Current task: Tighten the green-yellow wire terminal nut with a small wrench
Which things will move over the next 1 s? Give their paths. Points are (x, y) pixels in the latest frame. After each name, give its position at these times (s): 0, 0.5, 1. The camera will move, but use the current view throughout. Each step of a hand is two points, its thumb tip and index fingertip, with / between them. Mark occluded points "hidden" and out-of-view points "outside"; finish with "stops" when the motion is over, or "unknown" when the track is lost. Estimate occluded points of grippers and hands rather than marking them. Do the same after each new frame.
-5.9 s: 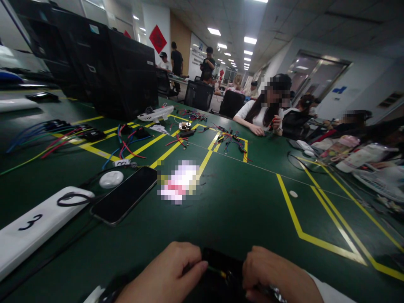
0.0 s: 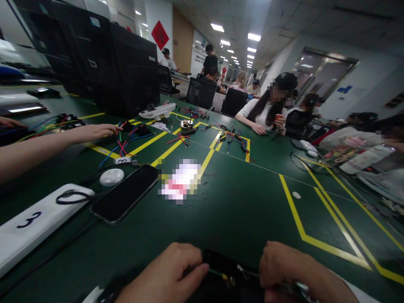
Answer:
small silver wrench: (276, 284) (267, 299) (267, 300)
right hand: (261, 290)/(269, 300) outside outside/(246, 301)

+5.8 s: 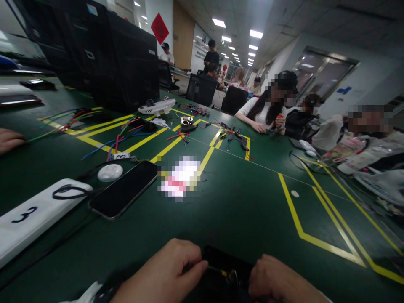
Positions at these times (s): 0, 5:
right hand: outside (269, 280)/(265, 286)

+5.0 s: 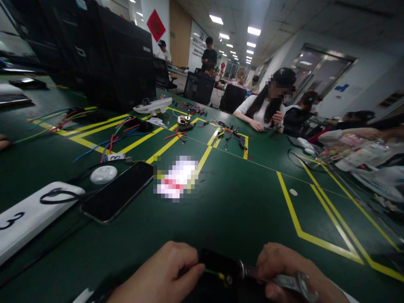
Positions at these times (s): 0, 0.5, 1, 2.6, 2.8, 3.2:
small silver wrench: (276, 279) (268, 288) (261, 295) (262, 299) (262, 298) (262, 294)

